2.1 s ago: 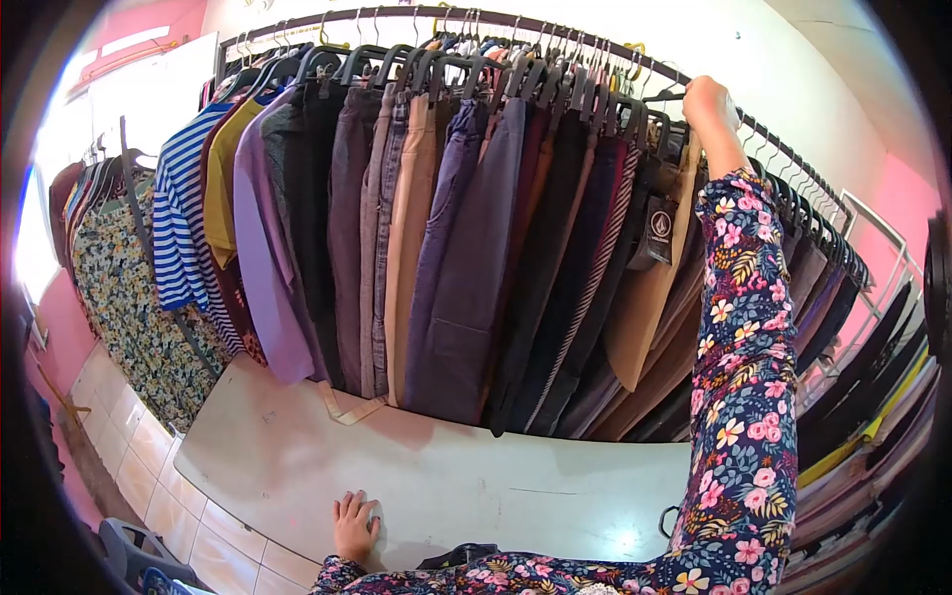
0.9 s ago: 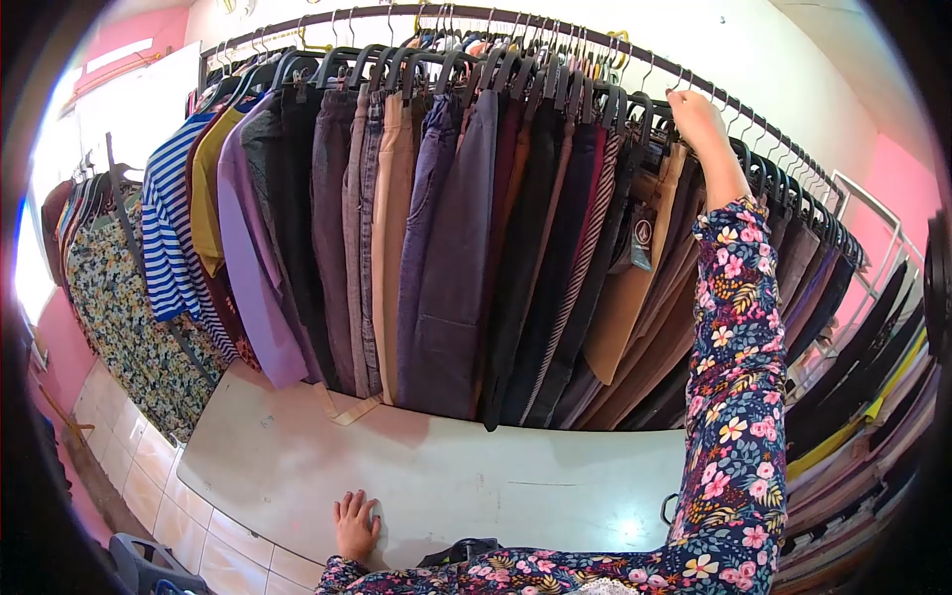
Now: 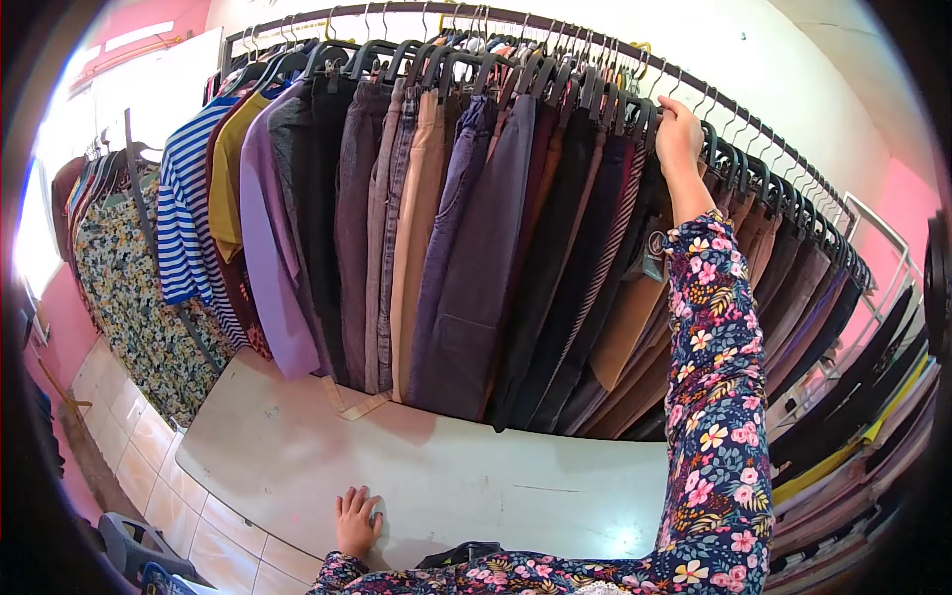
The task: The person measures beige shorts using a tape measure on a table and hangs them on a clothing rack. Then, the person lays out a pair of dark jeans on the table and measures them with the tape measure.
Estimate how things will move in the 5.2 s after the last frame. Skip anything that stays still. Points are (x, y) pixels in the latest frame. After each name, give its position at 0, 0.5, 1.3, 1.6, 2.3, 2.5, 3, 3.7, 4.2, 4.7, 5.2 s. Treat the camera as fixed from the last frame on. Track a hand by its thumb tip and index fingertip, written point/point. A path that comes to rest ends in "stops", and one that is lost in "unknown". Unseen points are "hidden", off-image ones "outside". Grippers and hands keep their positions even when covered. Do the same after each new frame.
dark jeans on a clip hanger: (607, 290) (615, 292) (613, 284) (615, 288) (627, 306) (627, 317) (626, 424) (695, 546) outside outside outside
striped trousers: (598, 271) (598, 271) (598, 271) (598, 271) (598, 271) (598, 271) (598, 271) (598, 271) (598, 271) (598, 271) (549, 445)
left hand: (380, 517)/(377, 500) (382, 517)/(379, 499) (381, 518)/(378, 501) (381, 517)/(378, 500) (381, 517)/(378, 500) (380, 517)/(377, 499) (408, 511)/(409, 485) (548, 527)/(570, 520) outside/(545, 581) outside outside
right hand: (668, 107)/(656, 99) (675, 110)/(664, 97) (682, 111)/(675, 94) (687, 117)/(682, 97) (689, 196)/(691, 169) (712, 282)/(721, 249) (744, 564)/(783, 535) unknown

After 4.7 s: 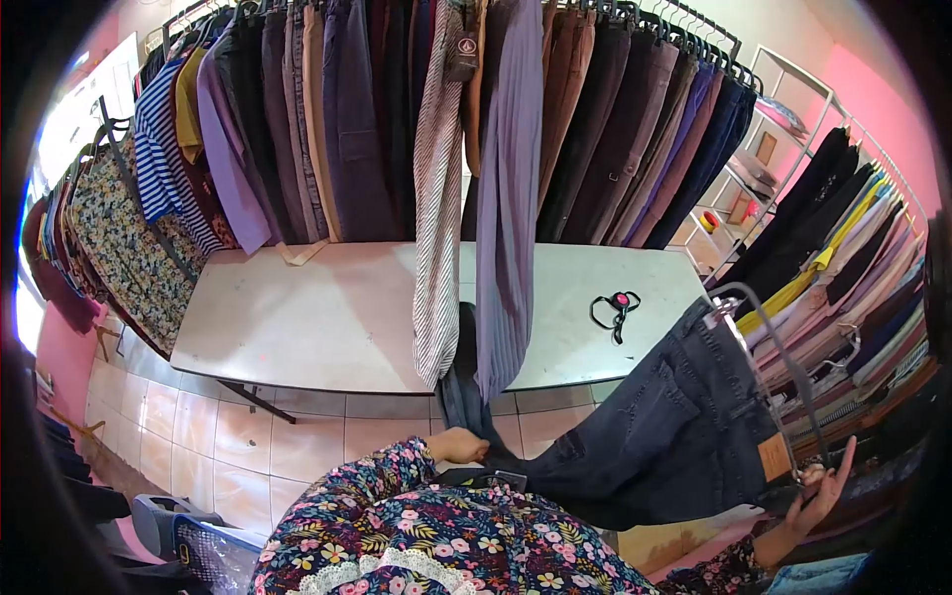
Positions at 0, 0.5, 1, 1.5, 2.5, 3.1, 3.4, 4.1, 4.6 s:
dark jeans on a clip hanger: (647, 439) (618, 447) (630, 443) (612, 404) (608, 375) (596, 384) (584, 380) (477, 317) (415, 332)
striped trousers: (439, 208) (438, 214) (440, 182) (454, 150) stops
purple-grey trousers: (509, 201) (509, 201) (509, 201) (510, 165) (514, 138) (497, 169) stops
left hand: (481, 458)/(478, 448) (453, 397)/(447, 390) (420, 241)/(410, 243) (483, 286)/(500, 280) (454, 228)/(451, 225) (485, 292)/(491, 274) (541, 340)/(547, 306) (389, 244)/(378, 244) (385, 335)/(378, 304)
right hand: (833, 465)/(854, 441) (815, 467)/(835, 437) (803, 491)/(827, 469) (775, 441)/(802, 433) (745, 380)/(777, 365) (743, 382)/(771, 369) (748, 388)/(759, 349) (672, 175)/(658, 169) (469, 297)/(481, 274)

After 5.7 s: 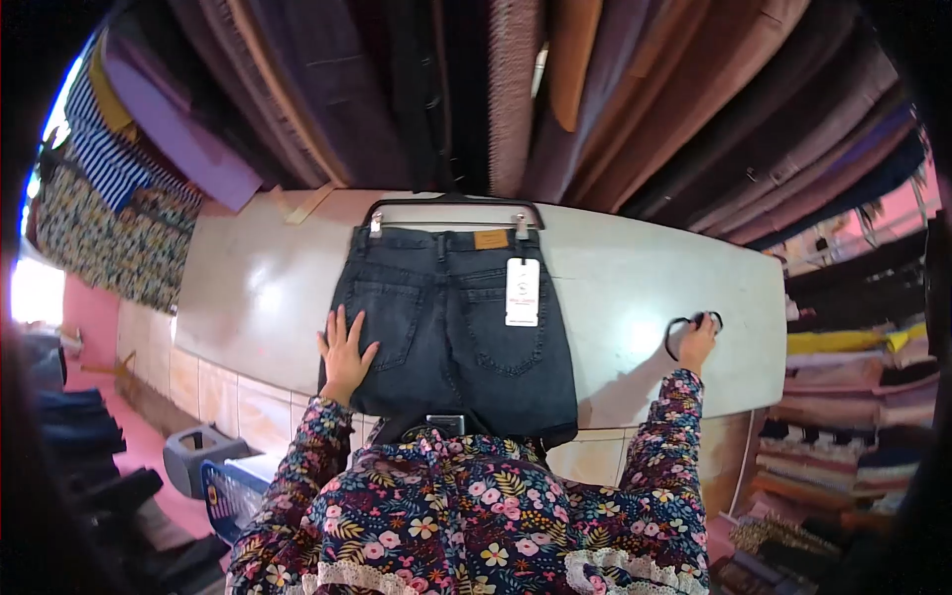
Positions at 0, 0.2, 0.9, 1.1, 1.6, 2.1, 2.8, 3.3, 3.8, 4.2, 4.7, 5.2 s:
black retractable tape measure: (702, 321) (699, 325) (782, 471) (679, 453) (433, 300) (378, 271) (384, 261) (385, 262) (409, 262) (448, 263) (498, 263) (544, 261)
right hand: (694, 322)/(706, 312) (689, 326)/(702, 316) (790, 469)/(801, 456) (694, 442)/(706, 427) (433, 313)/(437, 294) (384, 286)/(383, 269) (392, 273)/(391, 257) (393, 274)/(392, 258) (417, 274)/(418, 259) (455, 275)/(457, 259) (502, 276)/(505, 259) (546, 276)/(547, 257)

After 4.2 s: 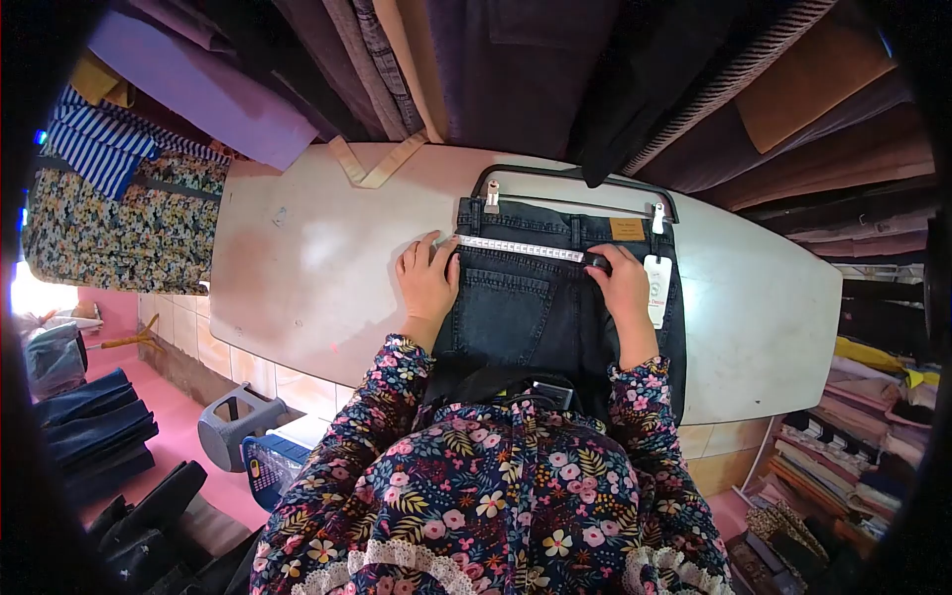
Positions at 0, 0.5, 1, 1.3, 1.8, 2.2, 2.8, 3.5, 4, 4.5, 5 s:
dark jeans on a clip hanger: (558, 320) (558, 320) (558, 320) (558, 320) (558, 320) (558, 320) (558, 320) (562, 318) (595, 333) (767, 345) (571, 269)
black retractable tape measure: (595, 262) (644, 266) (682, 265) (690, 263) (692, 263) (692, 264) (697, 271) (701, 407) (657, 434) (864, 380) (730, 395)
left hand: (454, 258)/(454, 240) (453, 258)/(454, 240) (452, 257)/(454, 240) (452, 258)/(454, 240) (452, 258)/(454, 241) (452, 259)/(454, 241) (458, 242)/(450, 216) (570, 219)/(551, 212) (638, 262)/(624, 267) (893, 305)/(835, 263) (312, 331)/(324, 326)
right hand: (591, 269)/(595, 251) (637, 274)/(642, 256) (675, 275)/(678, 256) (684, 274)/(685, 254) (683, 274)/(684, 256) (682, 275)/(683, 257) (690, 279)/(692, 262) (700, 400)/(699, 395) (660, 429)/(667, 418) (876, 371)/(878, 360) (727, 389)/(735, 373)

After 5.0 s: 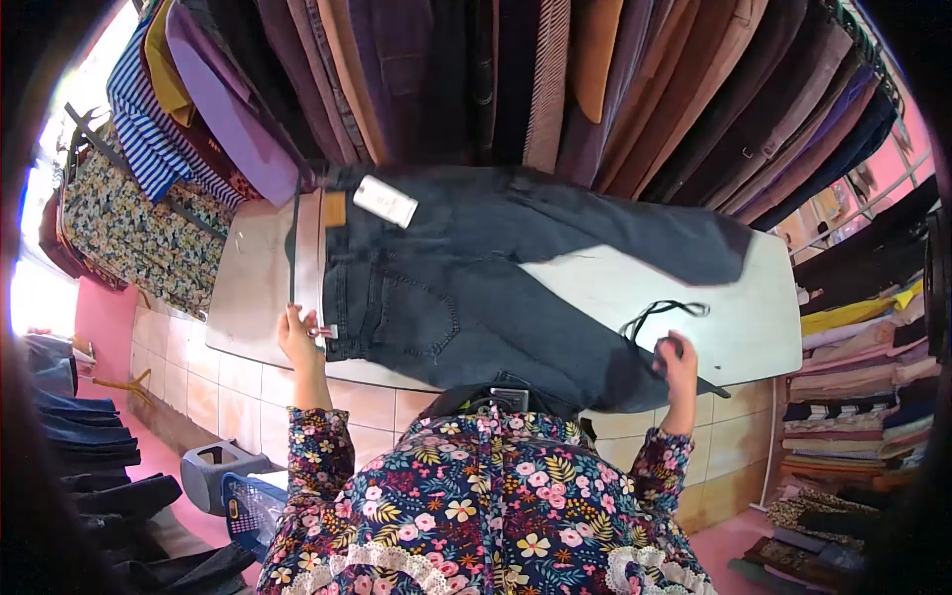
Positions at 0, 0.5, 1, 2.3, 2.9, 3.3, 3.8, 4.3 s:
dark jeans on a clip hanger: (491, 268) (490, 274) (517, 273) (495, 281) (495, 281) (495, 281) (488, 279) (478, 293)
black retractable tape measure: (668, 350) (668, 370) (740, 328) (700, 330) (624, 360) (571, 353) (572, 353) (555, 348)
left hand: (288, 302)/(298, 306) (304, 304)/(310, 305) (285, 323)/(292, 323) (435, 345)/(415, 317) (466, 264)/(473, 244) (488, 248)/(492, 229) (495, 248)/(491, 234) (491, 284)/(508, 262)
right hand: (661, 342)/(668, 329) (665, 360)/(668, 359) (739, 322)/(744, 322) (697, 320)/(700, 321) (617, 355)/(616, 349) (566, 341)/(566, 347) (566, 341)/(568, 349) (552, 343)/(557, 338)

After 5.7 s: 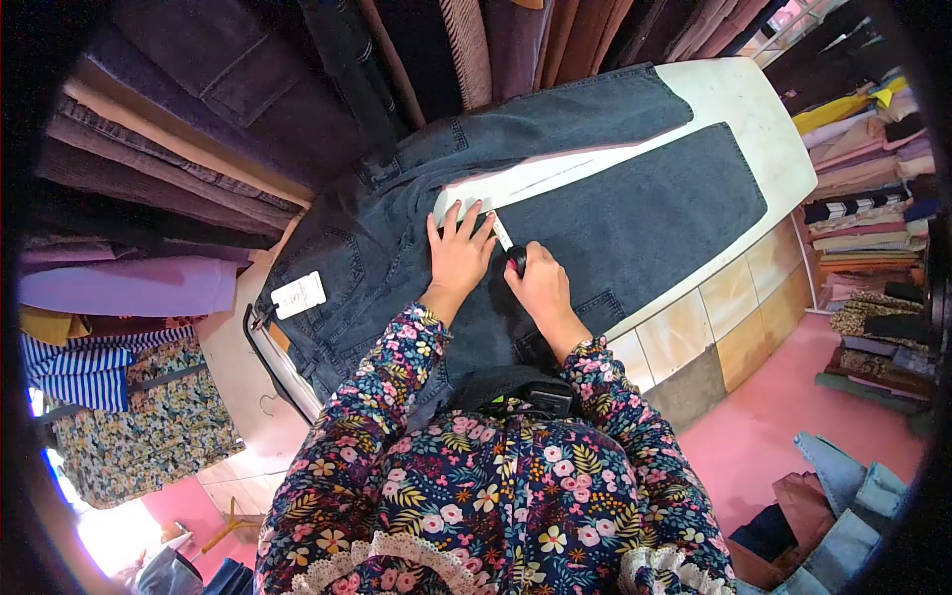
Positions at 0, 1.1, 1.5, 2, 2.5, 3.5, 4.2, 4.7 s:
black retractable tape measure: (518, 259) (535, 286) (548, 306) (567, 336) (581, 359) (588, 363) (591, 360) (580, 333)
right hand: (510, 262)/(529, 259) (530, 288)/(548, 286) (540, 309)/(561, 308) (559, 339)/(579, 337) (571, 359)/(589, 352) (574, 364)/(593, 360) (578, 363)/(596, 358) (569, 337)/(585, 322)

